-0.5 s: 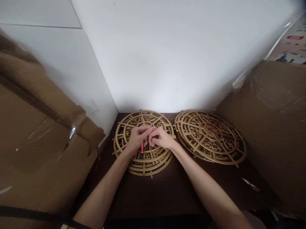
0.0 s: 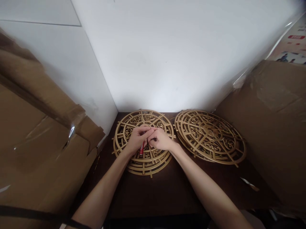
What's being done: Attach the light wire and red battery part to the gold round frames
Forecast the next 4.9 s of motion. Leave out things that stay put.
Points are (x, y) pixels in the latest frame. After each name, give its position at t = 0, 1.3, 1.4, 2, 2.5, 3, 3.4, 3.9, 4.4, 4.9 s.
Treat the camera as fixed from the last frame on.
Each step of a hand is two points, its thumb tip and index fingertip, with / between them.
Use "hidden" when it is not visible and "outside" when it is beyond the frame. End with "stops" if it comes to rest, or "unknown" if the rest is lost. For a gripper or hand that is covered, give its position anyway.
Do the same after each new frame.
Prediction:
red cylindrical battery part with wire: (142, 147) (141, 143) (140, 143) (142, 141) (143, 141) stops
left hand: (154, 130)/(156, 131) (149, 125)/(146, 126) (148, 124)/(147, 124) (151, 130)/(147, 115) (153, 128)/(151, 121) (151, 127)/(149, 122) (152, 127)/(149, 125) stops
right hand: (152, 141)/(149, 147) (149, 126)/(150, 128) (152, 124)/(152, 126) (157, 121)/(155, 120) (155, 123)/(153, 122) (152, 125)/(151, 125) (153, 125)/(152, 126) stops

